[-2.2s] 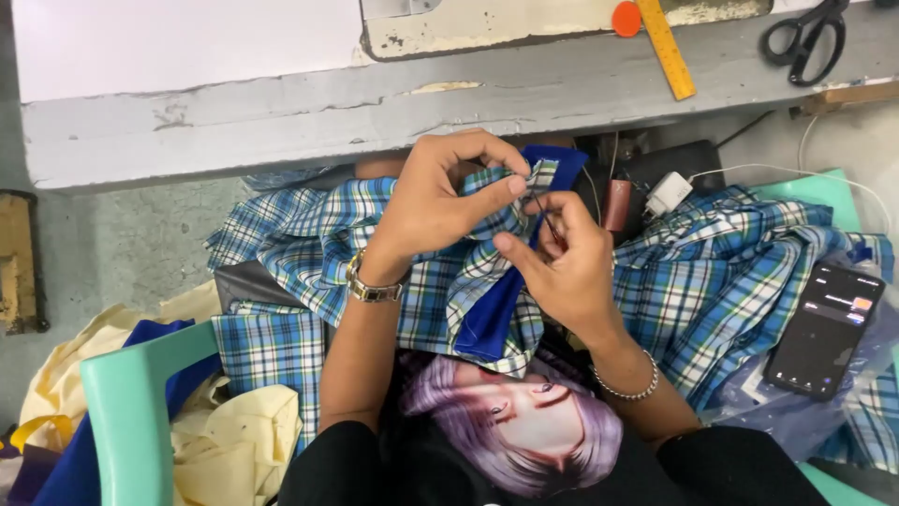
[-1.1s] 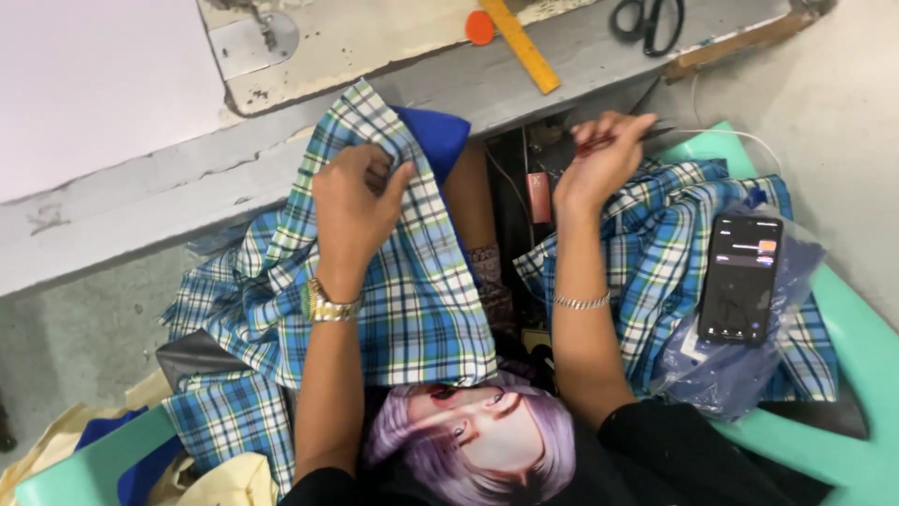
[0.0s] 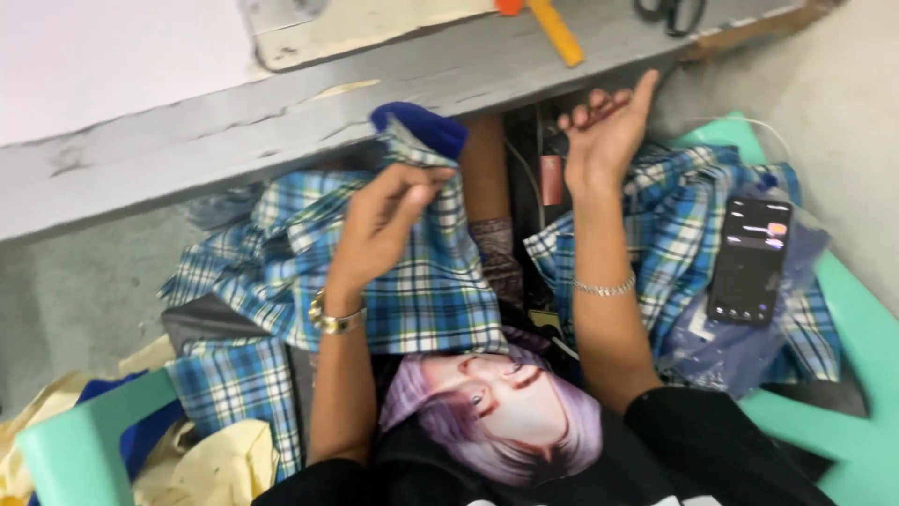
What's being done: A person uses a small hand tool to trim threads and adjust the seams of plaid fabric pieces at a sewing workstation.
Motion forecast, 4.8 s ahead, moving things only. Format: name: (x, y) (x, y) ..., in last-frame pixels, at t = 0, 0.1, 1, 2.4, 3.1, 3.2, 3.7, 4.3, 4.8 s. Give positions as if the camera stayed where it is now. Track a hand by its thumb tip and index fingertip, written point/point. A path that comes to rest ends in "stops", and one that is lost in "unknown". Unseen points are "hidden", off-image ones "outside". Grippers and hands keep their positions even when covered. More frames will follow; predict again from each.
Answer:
blue plaid garment piece with solid blue pocket: (386, 267) (372, 274) (282, 318) (274, 313) (278, 354) (280, 349) (284, 348) (342, 268) (323, 277)
small red thread snips: (607, 112) (592, 118) (357, 210) (435, 209) (427, 216) (425, 217) (420, 222) (447, 198) (478, 180)
left hand: (427, 188)/(440, 185) (431, 198)/(437, 210) (335, 217)/(316, 241) (354, 224)/(317, 260) (371, 243)/(356, 253) (377, 238)/(356, 248) (302, 238)/(300, 255) (150, 272)/(114, 248) (361, 271)/(370, 245)
right hand: (658, 77)/(619, 103) (646, 92)/(589, 111) (337, 226)/(348, 207) (412, 221)/(412, 207) (411, 236)/(425, 240) (422, 230)/(438, 240) (394, 235)/(418, 226) (426, 199)/(429, 200) (413, 178)/(444, 169)

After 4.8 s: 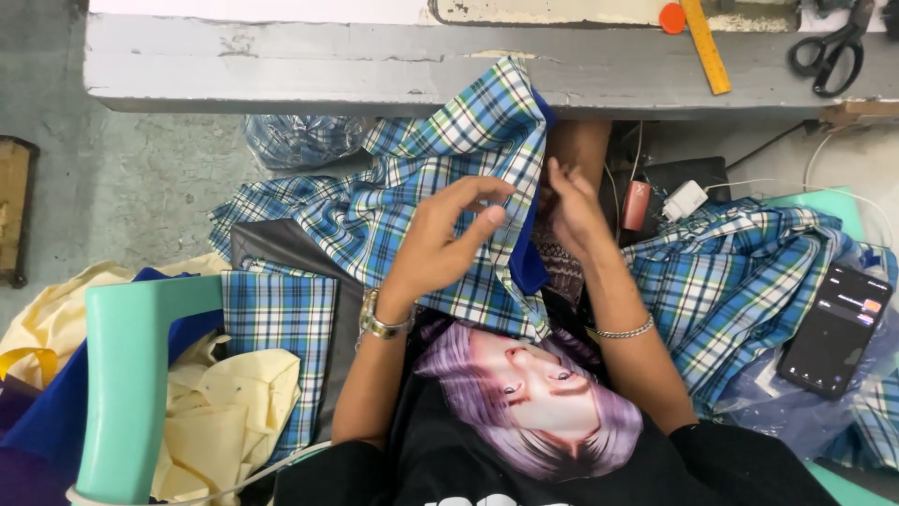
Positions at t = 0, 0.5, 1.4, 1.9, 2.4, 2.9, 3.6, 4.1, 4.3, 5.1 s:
blue plaid garment piece with solid blue pocket: (435, 218) (444, 222) (411, 246) (430, 228) (435, 228) (437, 229) (437, 227) (436, 222) (434, 222) (448, 233)
small red thread snips: (603, 172) (656, 157) (592, 209) (545, 248) (579, 269) (747, 193) (620, 222) (550, 238) (548, 240) (585, 225)
left hand: (504, 209)/(514, 190) (506, 222)/(508, 195) (397, 268)/(394, 227) (476, 239)/(500, 213) (458, 206)/(533, 238) (533, 210)/(521, 221) (512, 232)/(495, 228) (519, 240)/(490, 240) (519, 240)/(485, 243) (438, 246)/(439, 230)
right hand: (542, 152)/(560, 158) (604, 171)/(632, 169) (439, 353)/(449, 326) (490, 247)/(508, 208) (520, 269)/(521, 269) (694, 180)/(727, 143) (559, 236)/(555, 225) (532, 233)/(542, 225) (531, 239)/(539, 232) (562, 212)/(567, 196)

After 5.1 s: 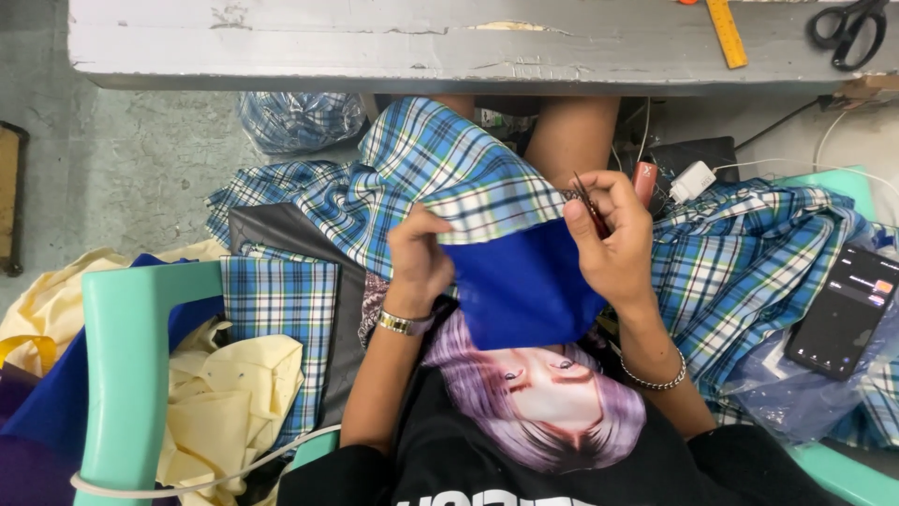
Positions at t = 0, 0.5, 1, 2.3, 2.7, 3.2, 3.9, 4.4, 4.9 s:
blue plaid garment piece with solid blue pocket: (449, 218) (432, 219) (434, 217) (431, 221) (431, 223) (429, 221) (389, 160) (406, 126) (326, 125)
small red thread snips: (591, 208) (526, 228) (543, 237) (525, 237) (523, 235) (566, 204) (584, 211) (560, 223) (546, 217)
left hand: (439, 231)/(440, 215) (430, 254)/(448, 229) (400, 234)/(404, 227) (432, 221)/(450, 221) (440, 225)/(457, 227) (431, 209)/(446, 221) (252, 4)/outside outside (270, 88)/(256, 53)
right hand: (568, 194)/(572, 178) (500, 227)/(510, 225) (497, 242)/(514, 219) (506, 229)/(519, 224) (501, 228)/(517, 224) (567, 200)/(558, 184) (564, 201)/(570, 221) (511, 232)/(551, 213) (506, 226)/(537, 216)

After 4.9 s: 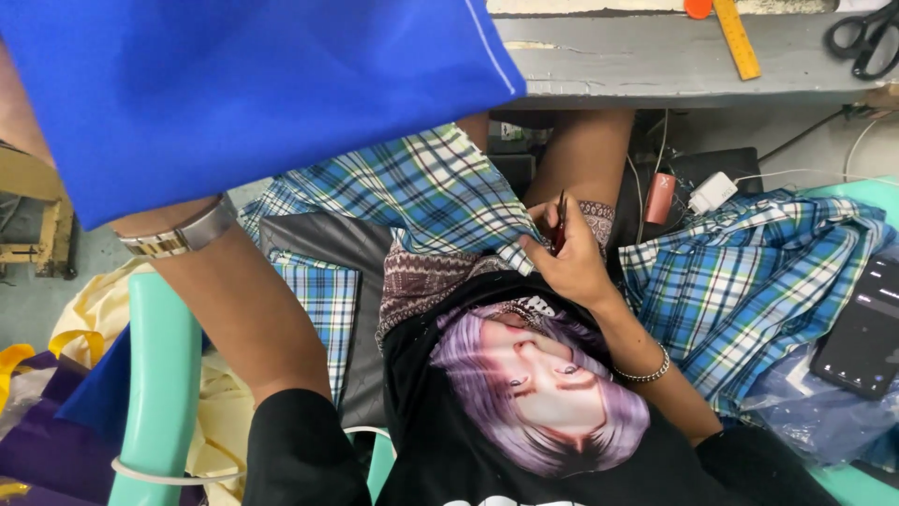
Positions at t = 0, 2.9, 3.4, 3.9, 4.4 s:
blue plaid garment piece with solid blue pocket: (351, 141) (595, 219) (599, 207) (513, 226) (394, 166)
small red thread snips: (559, 228) hidden hidden hidden (671, 179)
left hand: (302, 108)/(290, 77) (333, 188)/(332, 179) (333, 186)/(335, 182) (158, 157)/(128, 155) (579, 309)/(602, 298)

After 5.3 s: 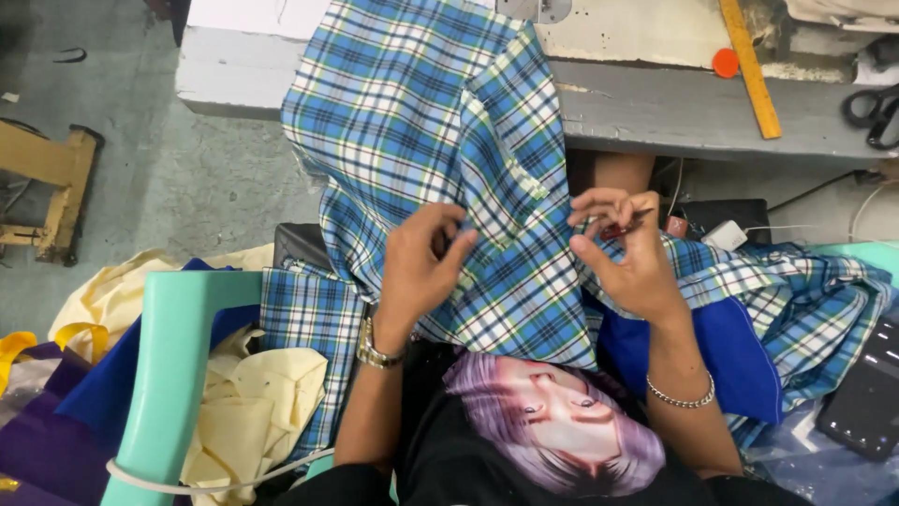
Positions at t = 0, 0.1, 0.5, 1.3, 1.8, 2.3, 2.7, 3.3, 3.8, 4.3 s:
blue plaid garment piece with solid blue pocket: (449, 197) (447, 193) (451, 214) (525, 208) (497, 183) (474, 164) (479, 157) (486, 136) (487, 160) (472, 147)
small red thread snips: (621, 226) (610, 215) (630, 223) (694, 150) (578, 63) (585, 58) (588, 48) (586, 50) (602, 45) (605, 43)
left hand: (477, 237)/(465, 220) (497, 256)/(494, 240) (509, 243)/(512, 233) (484, 6)/outside outside outside (511, 5)/outside outside (538, 13)/(527, 11) outside
right hand: (569, 237)/(617, 223) (555, 226)/(605, 211) (579, 248)/(615, 239) (654, 148)/(696, 138) (541, 63)/(571, 60) (552, 58)/(570, 58) (555, 48)/(565, 53) (555, 50)/(564, 55) (571, 39)/(580, 42) (577, 32)/(585, 36)

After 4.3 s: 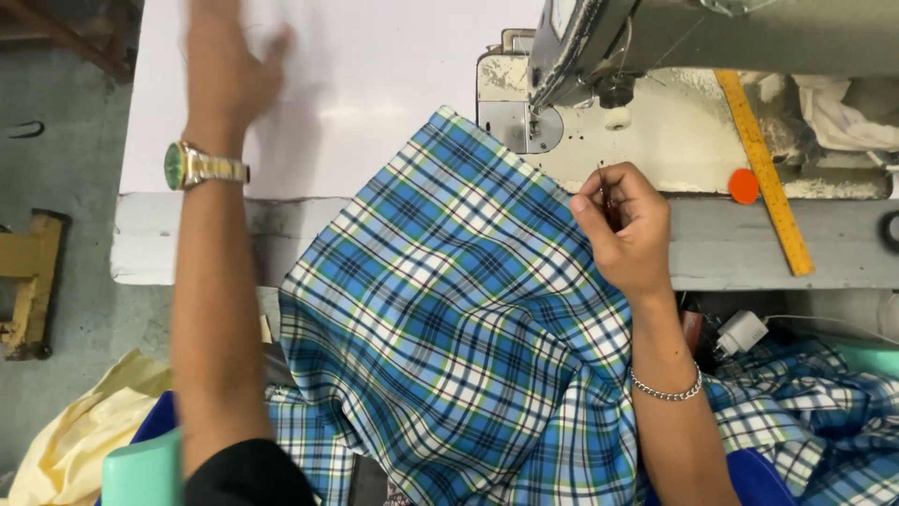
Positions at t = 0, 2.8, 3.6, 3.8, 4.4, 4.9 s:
blue plaid garment piece with solid blue pocket: (464, 323) (469, 348) (452, 348) (430, 347) (458, 364) (434, 341)
small red thread snips: (610, 207) (581, 193) (689, 284) (658, 317) (748, 276) (673, 210)
right hand: (576, 194)/(585, 194) (559, 197)/(563, 188) (656, 280)/(667, 271) (612, 308)/(619, 310) (703, 280)/(703, 293) (634, 206)/(643, 208)

